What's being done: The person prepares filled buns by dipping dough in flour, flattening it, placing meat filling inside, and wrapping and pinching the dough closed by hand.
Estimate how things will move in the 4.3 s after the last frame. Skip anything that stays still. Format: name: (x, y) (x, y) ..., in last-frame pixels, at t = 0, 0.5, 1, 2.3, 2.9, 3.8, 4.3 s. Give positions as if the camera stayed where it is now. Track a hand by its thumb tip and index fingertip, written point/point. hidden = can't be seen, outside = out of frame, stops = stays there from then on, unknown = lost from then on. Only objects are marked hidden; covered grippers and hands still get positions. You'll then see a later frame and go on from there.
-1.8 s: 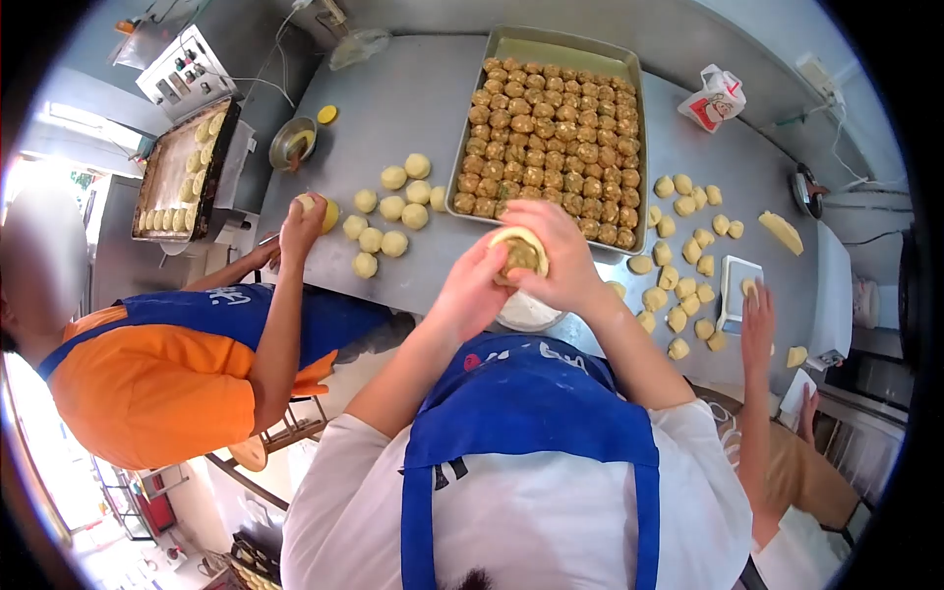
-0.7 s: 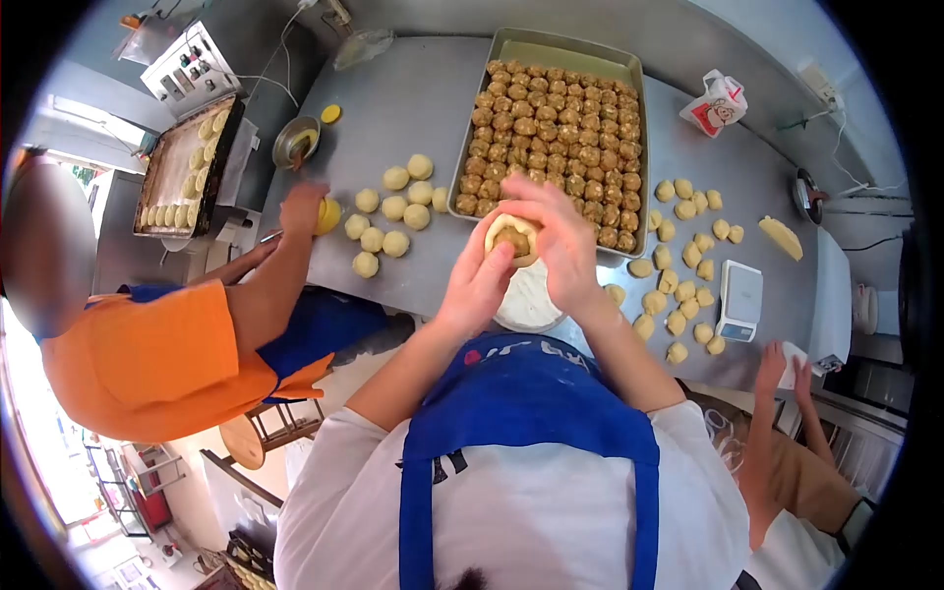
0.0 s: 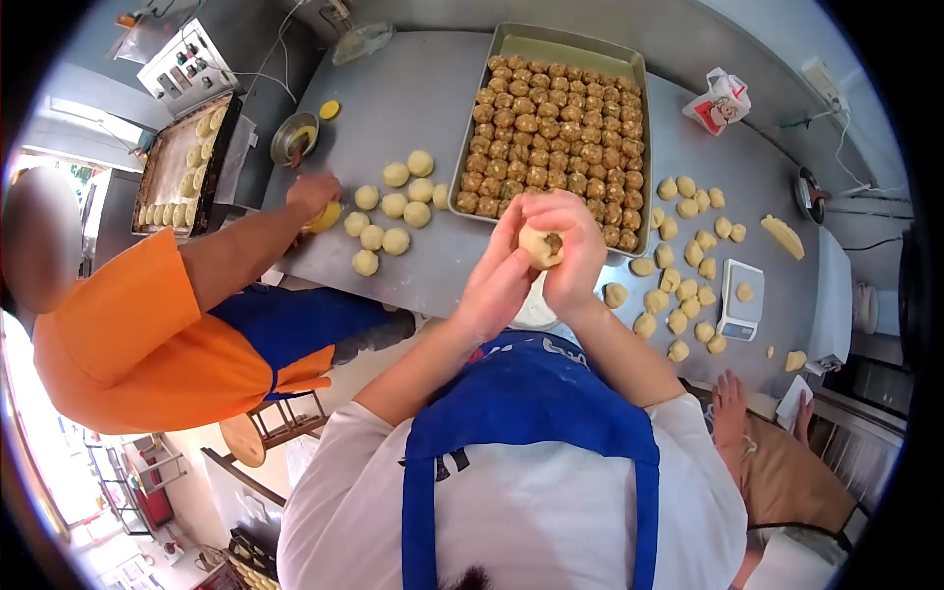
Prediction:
filled dough bun: (541, 245) (494, 253) (487, 263) (404, 268) stops
pale yellow dough piece: (614, 295) (614, 295) (614, 295) (618, 293) (560, 279) (535, 269) (513, 260)
left hand: (518, 238)/(524, 198) (446, 206)/(511, 191) (462, 227)/(490, 222) (471, 264)/(498, 269) (467, 275)/(490, 274) (450, 244)/(522, 217) (460, 229)/(525, 220)
right hand: (534, 236)/(515, 223) (494, 292)/(491, 226) (480, 260)/(462, 231) (622, 302)/(618, 279) (566, 292)/(566, 274) (486, 306)/(480, 207) (508, 237)/(482, 228)

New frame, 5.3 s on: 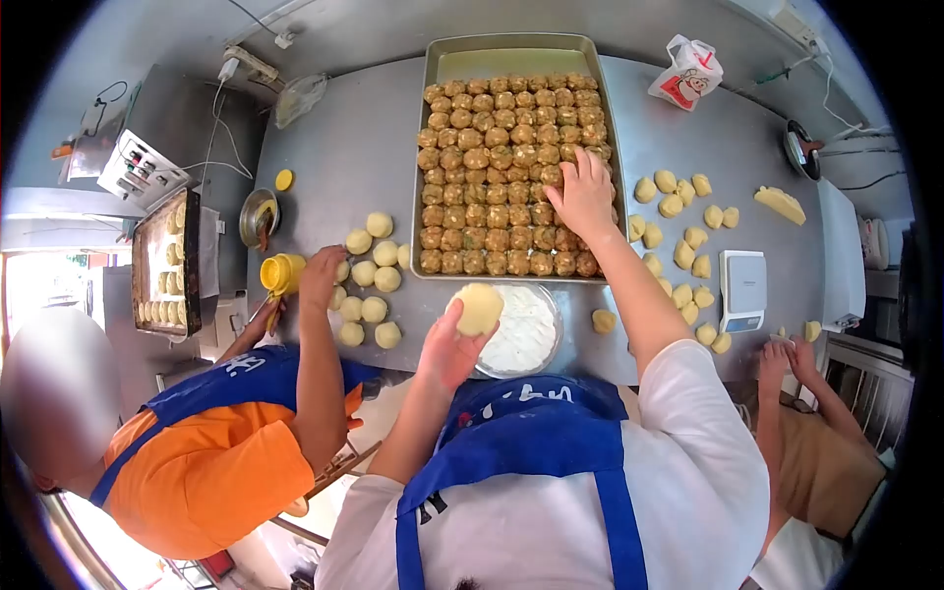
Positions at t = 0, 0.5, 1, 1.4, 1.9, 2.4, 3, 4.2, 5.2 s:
pale yellow dough piece: (476, 308) (483, 315) (484, 321) (493, 323) (497, 311) (472, 333) (491, 308) (477, 345) (469, 324)
brown meat filling ball: hidden (568, 153) (540, 175) (487, 339) (489, 337) (460, 365) hidden hidden hidden
left hand: (450, 298)/(472, 291) (462, 306)/(482, 298) (475, 312)/(482, 302) (472, 335)/(494, 315) (453, 341)/(484, 312) (439, 350)/(459, 309) (471, 352)/(469, 304) (470, 375)/(470, 318) (409, 351)/(447, 305)
right hand: (550, 183)/(567, 169) (549, 179)/(570, 161) (535, 183)/(549, 165) (487, 345)/(487, 298) (463, 347)/(481, 307) (472, 372)/(460, 329) (473, 354)/(449, 331) (465, 377)/(442, 367) (456, 346)/(424, 315)

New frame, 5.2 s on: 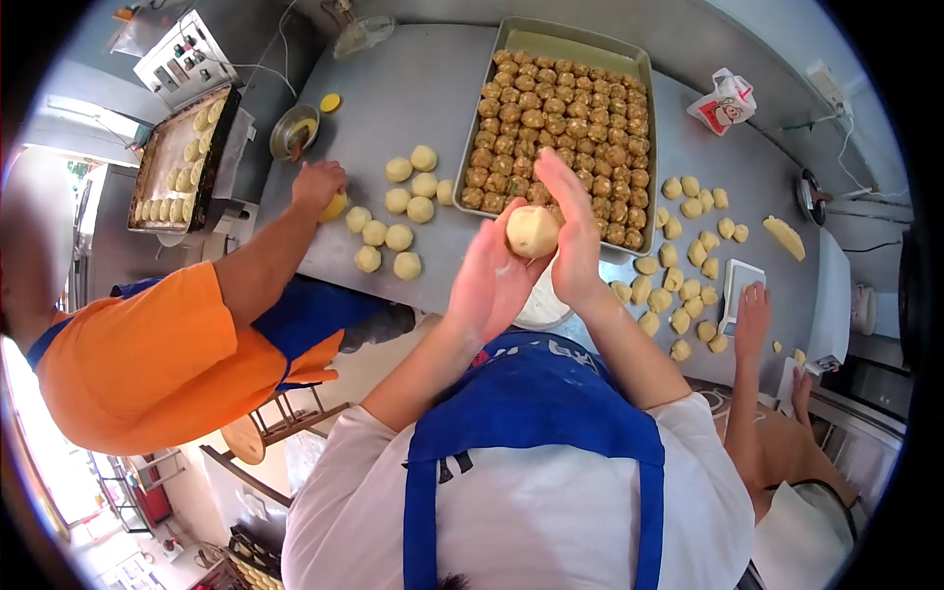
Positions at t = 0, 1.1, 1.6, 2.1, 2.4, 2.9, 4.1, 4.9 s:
pale yellow dough piece: (531, 232) (357, 192) (367, 171) stops
pale yellow dough piece: hidden hidden hidden (610, 325) (575, 277) (525, 304) (531, 251) (529, 237)
left hand: (496, 218)/(527, 196) (368, 185)/(344, 179) (542, 248)/(570, 271) (488, 254)/(512, 260) (519, 251)/(544, 260) (487, 219)/(565, 227) (486, 218)/(543, 219) (522, 212)/(541, 212)
right hand: (549, 216)/(519, 185) (528, 313)/(535, 272) (554, 310)/(552, 291) (618, 331)/(621, 317) (579, 291)/(594, 275) (514, 318)/(522, 250) (565, 219)/(570, 196) (591, 178)/(612, 143)

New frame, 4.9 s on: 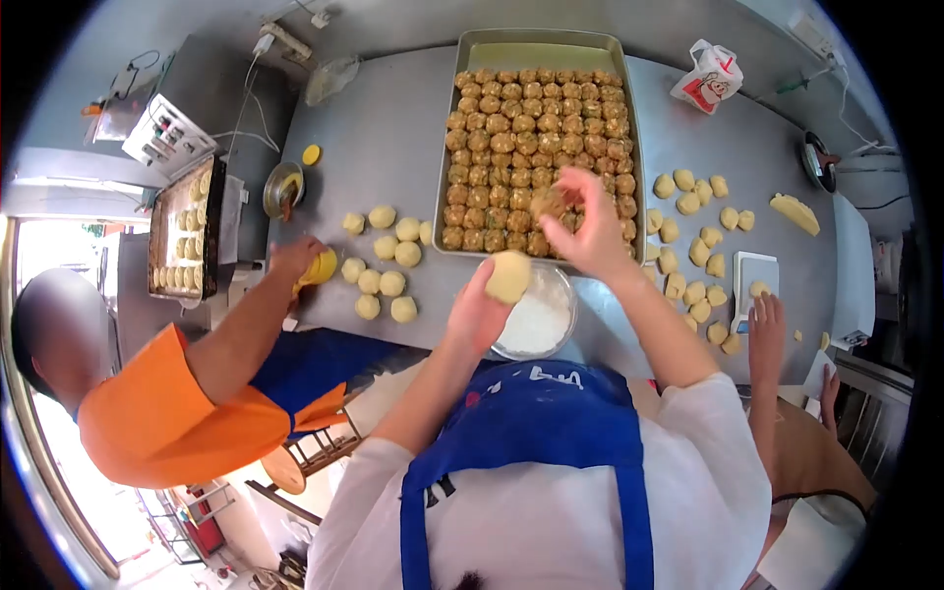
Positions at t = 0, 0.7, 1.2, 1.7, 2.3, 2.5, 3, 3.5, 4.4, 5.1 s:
pale yellow dough piece: (507, 276) (521, 313) (517, 309) (501, 295) (495, 300) (506, 277) (498, 297) (497, 313) (350, 269) (353, 233)
brown meat filling ball: (549, 204) (520, 326) (509, 331) (490, 319) (494, 304) (496, 299) hidden hidden hidden hidden
left hand: (487, 261)/(510, 254) (496, 318)/(525, 301) (485, 331)/(512, 290) (490, 319)/(500, 271) (498, 313)/(504, 270) (479, 304)/(499, 258) (486, 314)/(488, 263) (449, 265)/(505, 255) (374, 242)/(345, 233) (474, 290)/(509, 295)
right hand: (547, 219)/(566, 174) (510, 341)/(507, 291) (489, 355)/(483, 314) (500, 326)/(482, 310) (496, 310)/(475, 301) (511, 292)/(486, 268) (496, 322)/(477, 315) (476, 336)/(466, 287) (491, 341)/(488, 295) (602, 328)/(597, 312)

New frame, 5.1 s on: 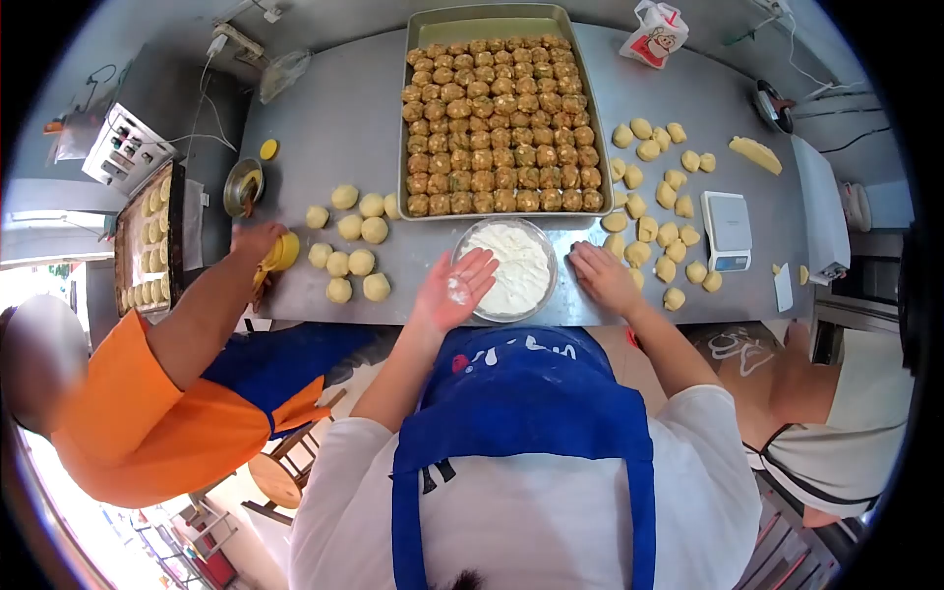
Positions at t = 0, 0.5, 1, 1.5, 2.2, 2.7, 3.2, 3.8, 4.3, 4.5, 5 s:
pale yellow dough piece: (580, 260) (476, 276) (467, 294) (489, 274) (492, 224) (494, 218) (507, 234) (513, 251) (520, 227) (486, 242) (489, 245)
brown meat filling ball: hidden hidden hidden hidden hidden (546, 129) (507, 231) (511, 254) (520, 222) hidden hidden
left hand: (447, 249)/(483, 251) (452, 228)/(493, 222) (408, 214)/(486, 204) (437, 209)/(504, 206) (465, 217)/(480, 213) (476, 207)/(492, 202) (481, 220)/(510, 213) (495, 232)/(516, 212) (503, 234)/(510, 190) (499, 246)/(502, 213) (504, 239)/(493, 200)
right hand: (581, 273)/(574, 256) (481, 275)/(465, 249) (435, 251)/(427, 227) (451, 206)/(439, 203) (565, 107)/(587, 92) (540, 136)/(557, 105) (497, 249)/(514, 201) (509, 246)/(496, 219) (534, 221)/(513, 196) (503, 231)/(482, 225) (497, 230)/(478, 224)

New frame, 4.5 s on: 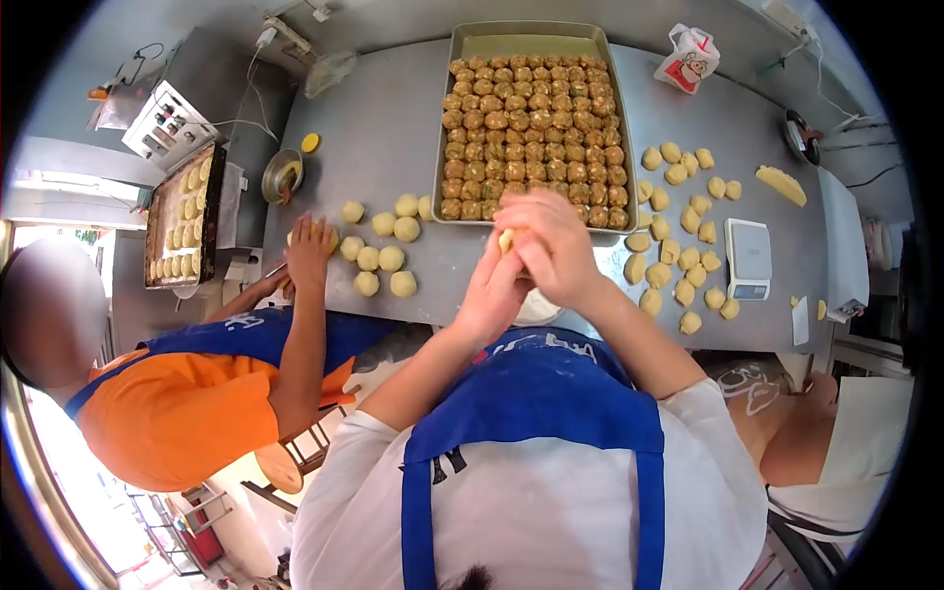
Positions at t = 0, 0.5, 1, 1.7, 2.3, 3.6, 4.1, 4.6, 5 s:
pale yellow dough piece: (509, 240) (513, 245) (519, 253) (457, 252) (394, 207) (386, 189) stops
pale yellow dough piece: (634, 268) (634, 268) (634, 268) (634, 268) (634, 268) (598, 256) (554, 278) (500, 303) (485, 268)
left hand: (522, 248)/(528, 219) (527, 242)/(521, 206) (449, 220)/(509, 200) (415, 227)/(463, 214) (395, 196)/(395, 192) (482, 263)/(512, 262) (462, 269)/(470, 261) (427, 236)/(450, 225) (424, 201)/(512, 200)
right hand: (526, 233)/(507, 226) (521, 232)/(504, 226) (507, 272)/(500, 232) (448, 247)/(438, 214) (483, 284)/(494, 244) (591, 268)/(595, 252) (447, 306)/(441, 241) (447, 259)/(448, 241) (488, 243)/(480, 226)

